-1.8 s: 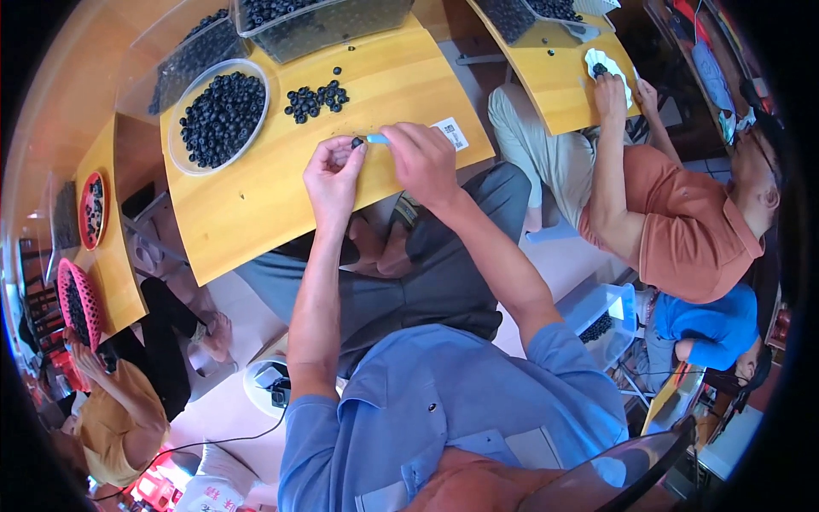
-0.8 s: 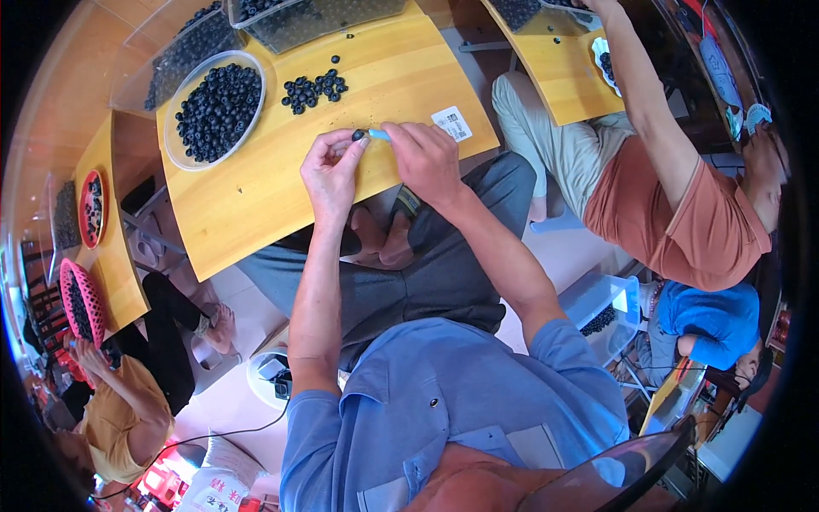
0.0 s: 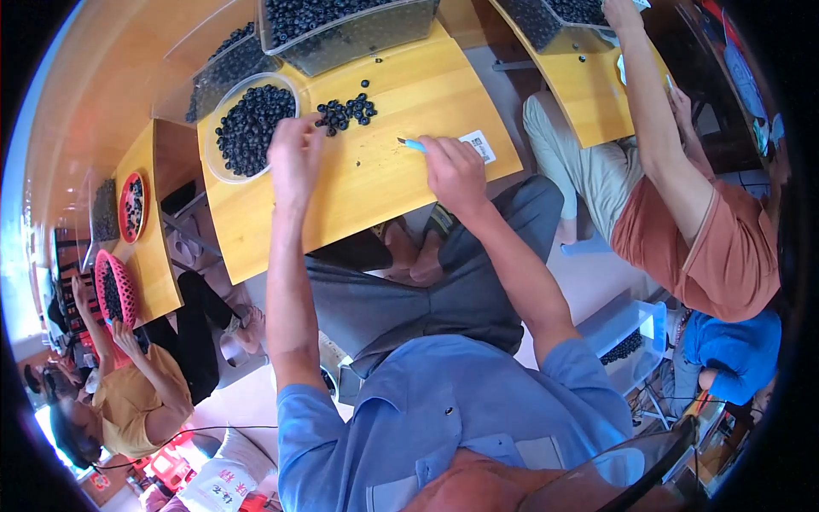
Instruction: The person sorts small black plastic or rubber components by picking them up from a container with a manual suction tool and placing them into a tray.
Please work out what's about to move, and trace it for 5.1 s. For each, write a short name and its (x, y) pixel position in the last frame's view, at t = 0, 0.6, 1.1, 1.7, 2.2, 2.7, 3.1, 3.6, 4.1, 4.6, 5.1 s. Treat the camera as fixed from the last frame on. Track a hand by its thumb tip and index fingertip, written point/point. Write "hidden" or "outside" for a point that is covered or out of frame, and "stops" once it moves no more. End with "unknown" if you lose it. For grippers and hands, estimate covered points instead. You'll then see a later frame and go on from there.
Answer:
light blue craft knife: (416, 146) (413, 147) (410, 155) (408, 159) (411, 150) (414, 150) (414, 149) (412, 151) (412, 149) (412, 149) (403, 169)
small black button-like piece: hidden (358, 130) (391, 156) (392, 156) (389, 158) (362, 153) hidden hidden hidden hidden hidden
small black button-like piece: hidden hidden hidden hidden hidden hidden hidden (332, 131) (339, 136) (343, 144) (391, 161)
left hand: (320, 132)/(317, 114) (358, 134)/(355, 122) (393, 160)/(387, 153) (392, 161)/(385, 153) (390, 164)/(383, 155) (358, 157)/(350, 150) (310, 138)/(308, 125) (338, 137)/(333, 126) (336, 140)/(331, 131) (348, 148)/(336, 148) (392, 167)/(383, 157)
right hand: (430, 154)/(425, 140) (429, 154)/(424, 140) (428, 161)/(421, 145) (426, 162)/(418, 149) (430, 158)/(421, 142) (433, 156)/(424, 142) (432, 155)/(423, 142) (429, 156)/(422, 142) (430, 157)/(423, 142) (430, 156)/(423, 142) (420, 168)/(412, 154)

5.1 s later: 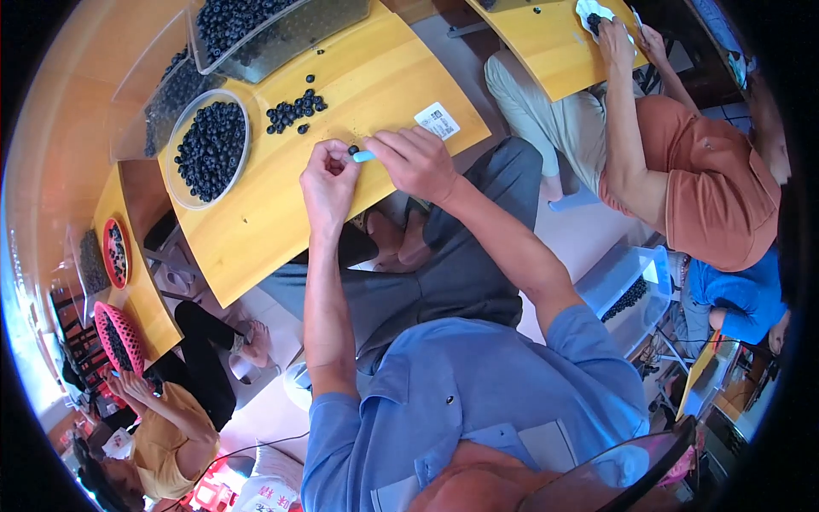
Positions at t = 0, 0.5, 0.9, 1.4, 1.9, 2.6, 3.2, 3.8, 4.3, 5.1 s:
light blue craft knife: (365, 156) (360, 162) (369, 146) (371, 149) (370, 142) (373, 135) (376, 133) (376, 133) (373, 135) (367, 143)
small black button-like piece: (303, 128) (303, 128) (303, 128) (303, 128) (303, 128) (303, 128) (304, 131) (322, 142) (334, 145) (346, 145)
left hand: (355, 156)/(345, 147) (353, 163)/(348, 142) (356, 156)/(350, 143) (356, 154)/(349, 146) (353, 154)/(345, 149) (217, 162)/(204, 157) (309, 129)/(301, 124) (325, 142)/(318, 133) (341, 149)/(333, 140) (353, 149)/(337, 135)
right hand: (383, 152)/(371, 139) (377, 161)/(361, 143) (388, 145)/(376, 131) (391, 150)/(379, 132) (392, 146)/(381, 130) (396, 138)/(383, 123) (397, 137)/(386, 122) (396, 137)/(385, 122) (394, 137)/(383, 124) (384, 145)/(375, 129)

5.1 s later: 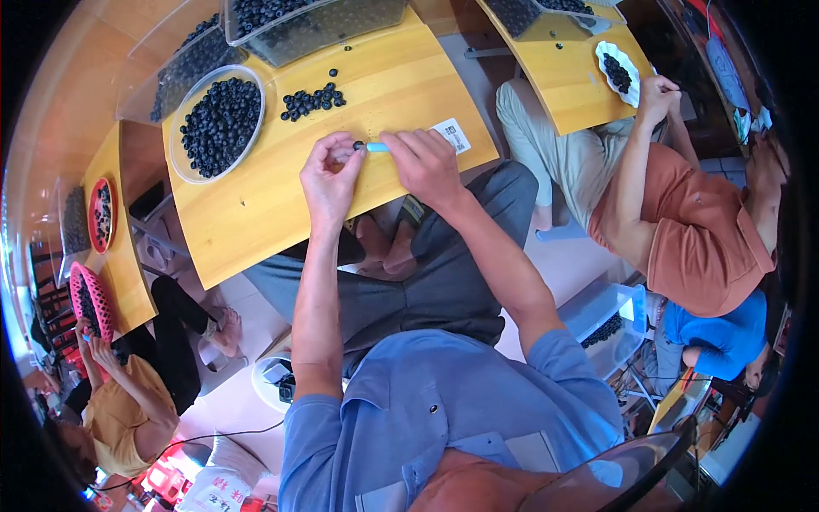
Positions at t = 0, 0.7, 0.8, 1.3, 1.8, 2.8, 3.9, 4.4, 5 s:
small black button-like piece: hidden hidden hidden hidden hidden hidden (336, 149) (349, 154) (352, 156)
left hand: (361, 151)/(349, 135) (362, 153)/(338, 128) (356, 151)/(336, 127) (206, 124)/(200, 115) (276, 118)/(275, 116) (277, 122)/(278, 122) (339, 152)/(335, 142) (351, 159)/(341, 140) (356, 161)/(340, 138)

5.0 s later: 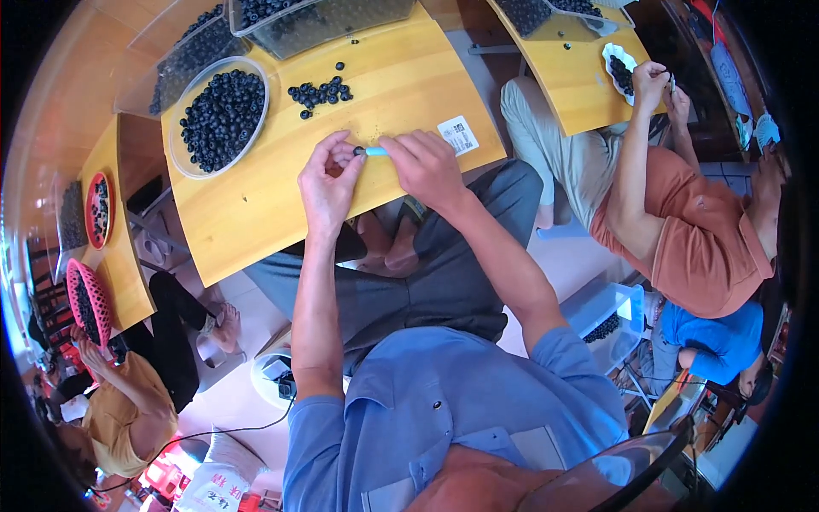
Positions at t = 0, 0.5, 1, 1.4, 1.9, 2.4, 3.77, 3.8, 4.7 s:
light blue craft knife: (376, 151) (378, 136) (384, 137) (382, 138) (382, 139) (380, 143) (385, 137) stops
small black button-like piece: (306, 114) (306, 114) (306, 114) (304, 112) (304, 122) (345, 142) hidden hidden hidden
left hand: (362, 156)/(346, 132) (353, 155)/(336, 134) (208, 122)/(207, 108) (304, 116)/(298, 109) (305, 128)/(299, 120) (345, 147)/(340, 134) (327, 150)/(322, 140) (314, 149)/(311, 141) (311, 124)/(304, 110)

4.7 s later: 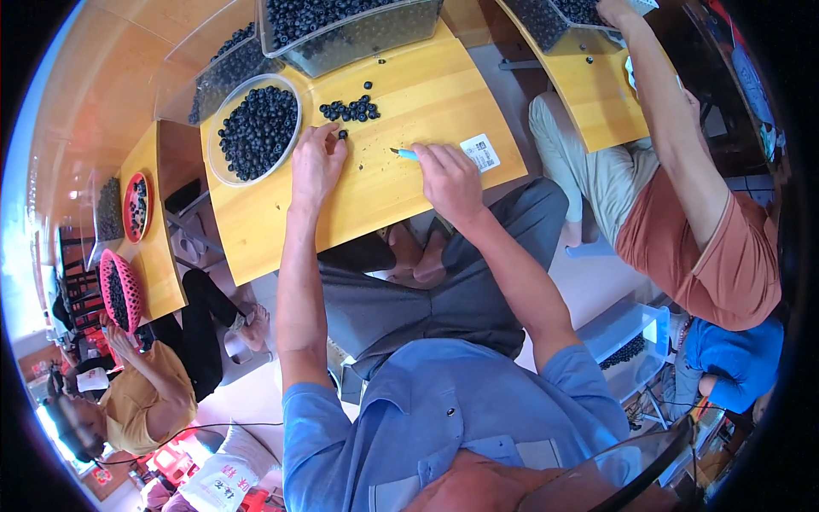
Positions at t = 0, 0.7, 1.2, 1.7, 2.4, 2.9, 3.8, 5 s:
small black button-like piece: (343, 134) (368, 158) (380, 163) (385, 165) (366, 163) hidden hidden hidden
small black button-like piece: hidden hidden hidden hidden hidden hidden (359, 141) (386, 161)
left hand: (342, 141)/(335, 127) (372, 162)/(365, 154) (383, 169)/(377, 158) (387, 172)/(375, 146) (367, 169)/(360, 157) (320, 121)/(320, 105) (360, 146)/(353, 141) (388, 167)/(380, 159)

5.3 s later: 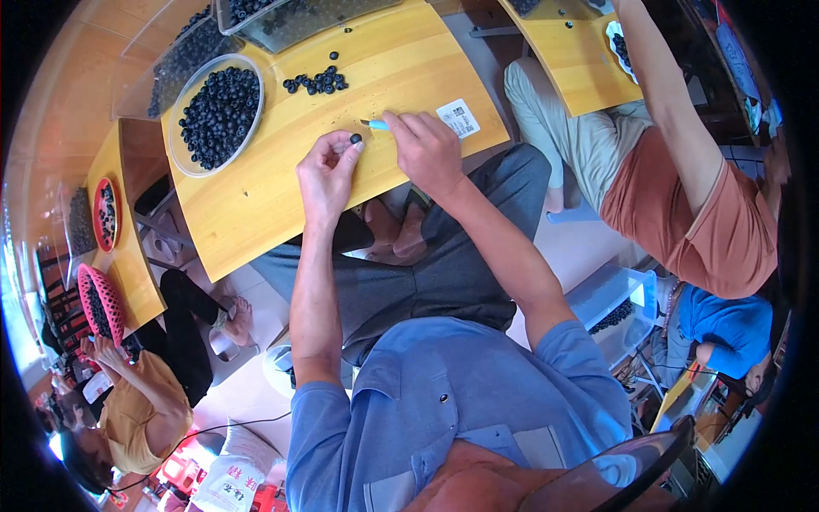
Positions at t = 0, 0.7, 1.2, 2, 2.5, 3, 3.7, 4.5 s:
small black button-like piece: hidden hidden (304, 112) (313, 114) (326, 128) (335, 131) (357, 133) (359, 133)
left hand: (358, 143)/(349, 136) (290, 97)/(291, 82) (304, 115)/(296, 105) (315, 119)/(308, 109) (334, 128)/(329, 117) (342, 132)/(335, 125) (360, 136)/(347, 122) (360, 143)/(344, 134)

